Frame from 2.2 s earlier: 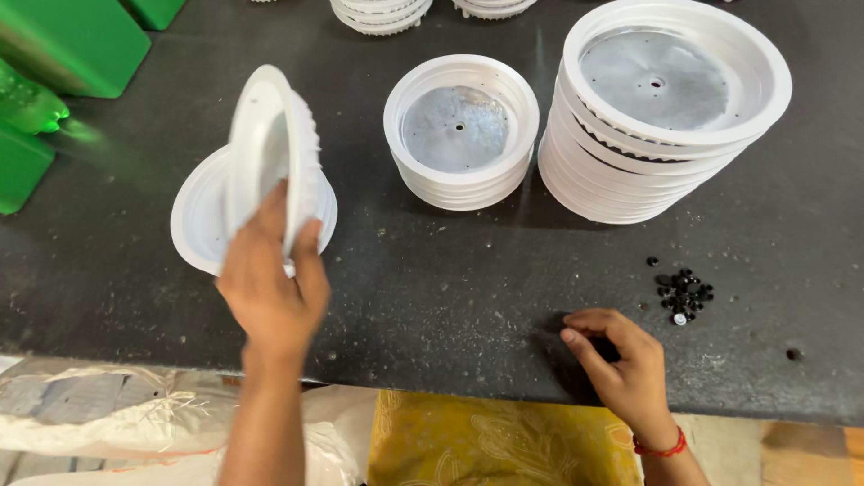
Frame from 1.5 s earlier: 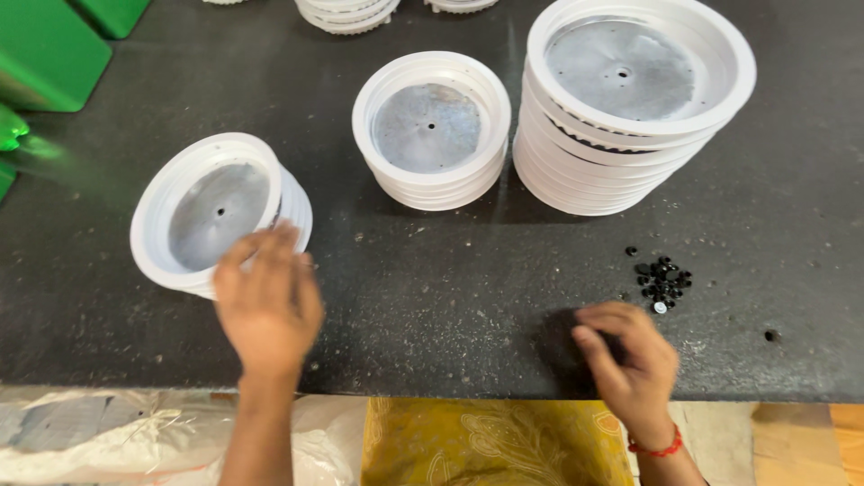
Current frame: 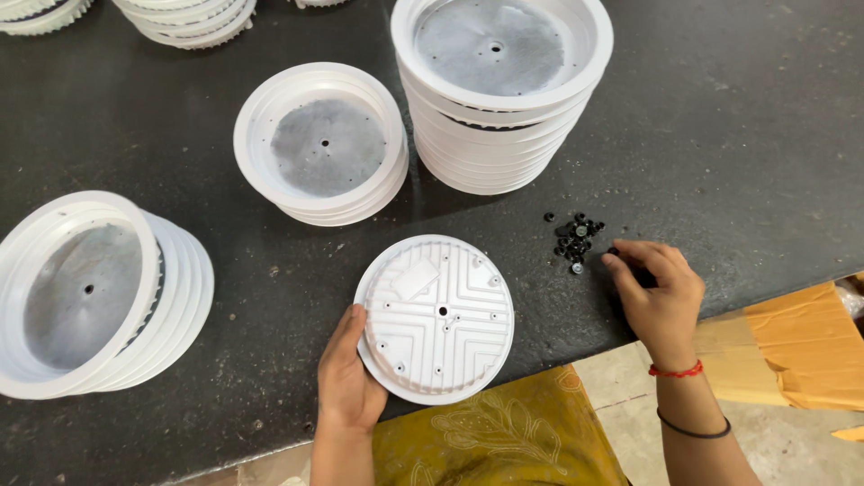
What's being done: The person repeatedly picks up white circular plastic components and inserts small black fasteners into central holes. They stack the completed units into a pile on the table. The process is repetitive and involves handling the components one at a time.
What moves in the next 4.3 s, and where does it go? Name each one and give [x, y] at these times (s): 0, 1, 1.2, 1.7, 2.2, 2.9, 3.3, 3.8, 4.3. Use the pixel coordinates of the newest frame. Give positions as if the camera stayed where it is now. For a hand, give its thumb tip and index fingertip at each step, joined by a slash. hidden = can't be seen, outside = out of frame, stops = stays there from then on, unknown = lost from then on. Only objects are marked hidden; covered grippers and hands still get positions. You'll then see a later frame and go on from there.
white round plastic housing: [436, 319] [426, 317] [423, 315] [426, 319] [405, 328] [1, 295] [55, 287] stops
white round plastic housing: [320, 135] [320, 135] [320, 135] [320, 135] [320, 135] [320, 135] [320, 135] [328, 130] [328, 238]
left hand: [357, 309]/[380, 292] [352, 304]/[381, 284] [351, 303]/[381, 285] [354, 303]/[381, 286] [338, 330]/[358, 301] [104, 296]/[66, 276] [197, 286]/[169, 258] [357, 196]/[354, 181] [240, 271]/[244, 249]
right hand: [611, 259]/[619, 247] [438, 303]/[437, 296] [439, 301]/[440, 293] [443, 297]/[440, 294] [466, 294]/[470, 289] [483, 301]/[489, 290] [554, 268]/[566, 267] [610, 246]/[622, 219] [622, 245]/[632, 236]

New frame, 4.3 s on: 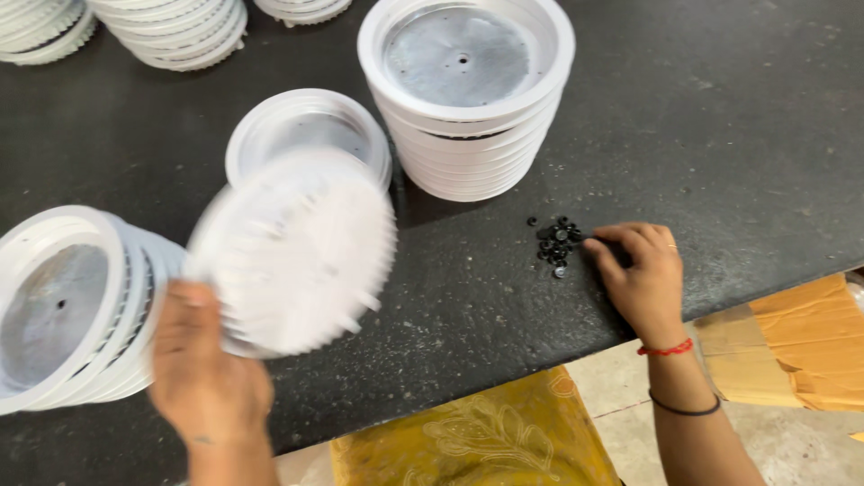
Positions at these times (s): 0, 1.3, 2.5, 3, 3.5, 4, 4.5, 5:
white round plastic housing: [293, 252] [410, 316] [320, 315] outside outside stops
white round plastic housing: [305, 135] [305, 135] [305, 135] [305, 135] [305, 135] [305, 135] [310, 159] [312, 154]
small black fastener: hidden [409, 307] [347, 324] hidden hidden hidden hidden hidden
left hand: [200, 289]/[206, 268] [324, 313]/[358, 292] [274, 362]/[283, 344] [23, 309]/outside [180, 315]/[155, 290] [343, 226]/[318, 209] [348, 235]/[318, 218] [326, 219]/[300, 211]
right hand: [590, 245]/[600, 236] [409, 304]/[413, 295] [445, 310]/[449, 304] [433, 321]/[436, 309] [465, 303]/[470, 294] [583, 254]/[589, 236] [582, 253]/[579, 235] [576, 251]/[577, 236]

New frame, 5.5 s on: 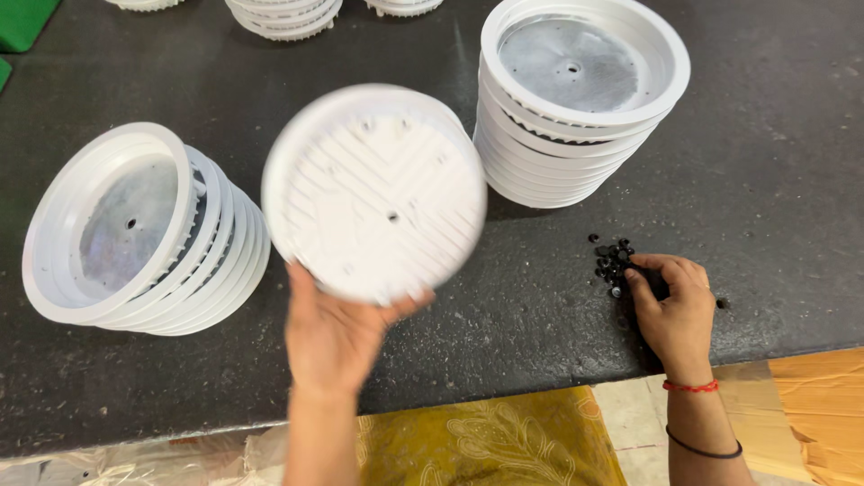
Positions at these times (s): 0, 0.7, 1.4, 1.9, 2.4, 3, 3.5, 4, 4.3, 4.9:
white round plastic housing: [375, 194] [488, 313] stops
small black fastener: hidden hidden hidden hidden hidden [511, 298] [492, 299] stops
left hand: [292, 271]/[344, 228] [391, 340]/[467, 320] [382, 343]/[462, 319] stops
right hand: [632, 272]/[638, 261] [633, 272]/[644, 268] [634, 274]/[641, 272] [632, 279]/[636, 277] [634, 289]/[637, 281] [524, 304]/[518, 292] [497, 293]/[492, 289] [491, 294]/[486, 288] stops

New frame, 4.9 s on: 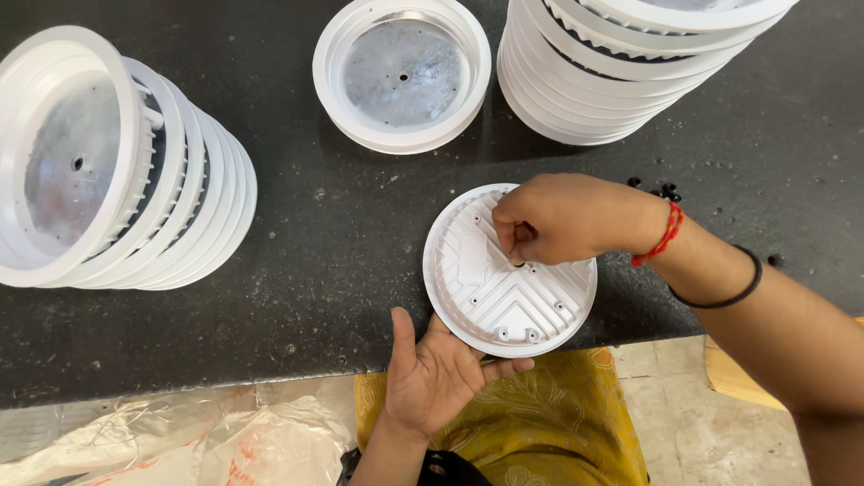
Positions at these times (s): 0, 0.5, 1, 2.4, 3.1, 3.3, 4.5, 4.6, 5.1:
white round plastic housing: [510, 270] [509, 273] [417, 240] outside outside outside outside outside [39, 139]
stack of white round housings: [149, 189] [149, 189] [149, 189] [149, 189] [149, 189] [149, 189] [98, 201] [112, 198] [140, 195]
left hand: [393, 308]/[481, 279] [406, 327]/[477, 282] [412, 358]/[410, 318] [115, 219]/[44, 197] [104, 229]/[59, 189] [110, 230]/[66, 190] outside outside [19, 266]/[23, 246]
right hand: [519, 258]/[511, 251] [526, 262]/[534, 251] [578, 250]/[582, 245] [565, 262]/[575, 253] [561, 267]/[572, 255] [561, 267]/[570, 256] [424, 240]/[412, 227] [345, 182]/[327, 180] [106, 36]/[142, 66]

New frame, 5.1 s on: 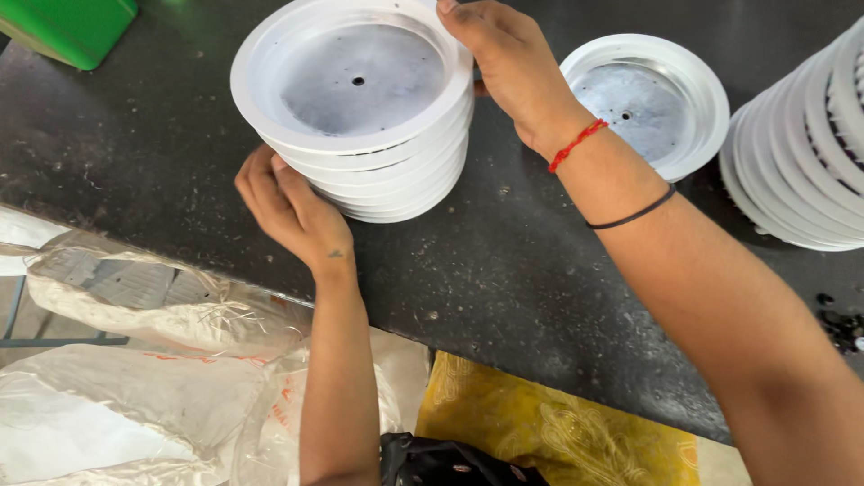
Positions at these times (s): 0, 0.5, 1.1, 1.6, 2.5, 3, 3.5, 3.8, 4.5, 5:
white round plastic housing: [640, 108] [640, 108] [640, 108] [640, 108] [640, 108] [640, 108] [640, 108] [641, 103] [636, 301] [646, 308]
left hand: [280, 161]/[283, 146] [379, 200]/[290, 153] [377, 197]/[285, 161] [365, 198]/[290, 170] [342, 206]/[282, 160] [383, 204]/[321, 185] [627, 182]/[630, 155] [624, 175]/[640, 159] [559, 267]/[589, 256] [570, 273]/[597, 264]
right hand: [454, 10]/[444, 38] [449, 29]/[437, 35] [450, 62]/[432, 22] [453, 75]/[442, 33] [559, 163]/[540, 143] outside outside outside [842, 358]/[861, 364] [825, 371]/[846, 368]

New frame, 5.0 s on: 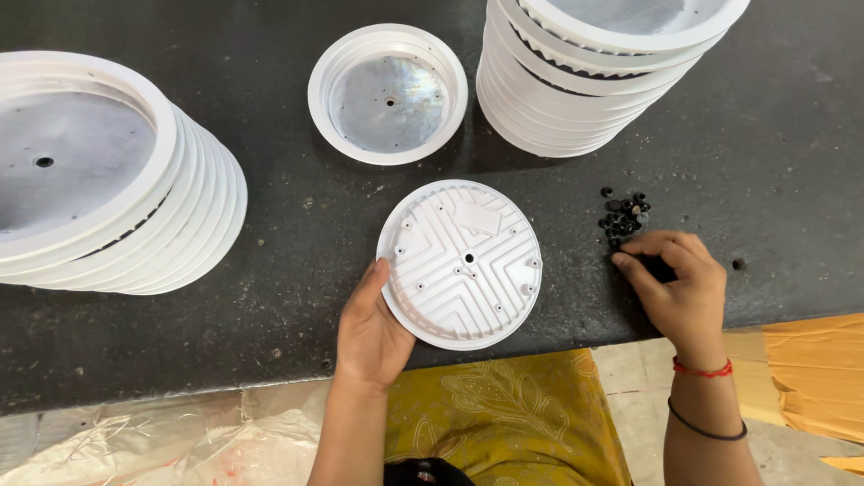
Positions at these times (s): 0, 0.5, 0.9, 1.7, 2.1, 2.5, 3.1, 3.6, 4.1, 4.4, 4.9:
white round plastic housing: [459, 265] [463, 273] [459, 272] [458, 270] [459, 271] [460, 273] [440, 278] outside outside outside outside
small black fastener: [617, 250] [475, 263] [472, 264] [468, 264] [468, 264] [468, 266] [462, 287] hidden hidden hidden hidden
left hand: [377, 261]/[411, 240] [395, 266]/[416, 243] [392, 263]/[414, 240] [378, 260]/[412, 240] [377, 261]/[410, 239] [377, 260]/[414, 240] [365, 287]/[385, 262] outside [62, 224]/[48, 199] [102, 231]/[79, 196] [403, 180]/[391, 148]
right hand: [622, 258]/[633, 249] [490, 265]/[486, 253] [482, 263]/[475, 256] [472, 262]/[476, 253] [469, 265]/[472, 250] [473, 263]/[482, 250] [560, 290]/[566, 287] [539, 299]/[550, 293] [538, 301]/[550, 296] [539, 301]/[550, 296] [678, 217]/[683, 219]

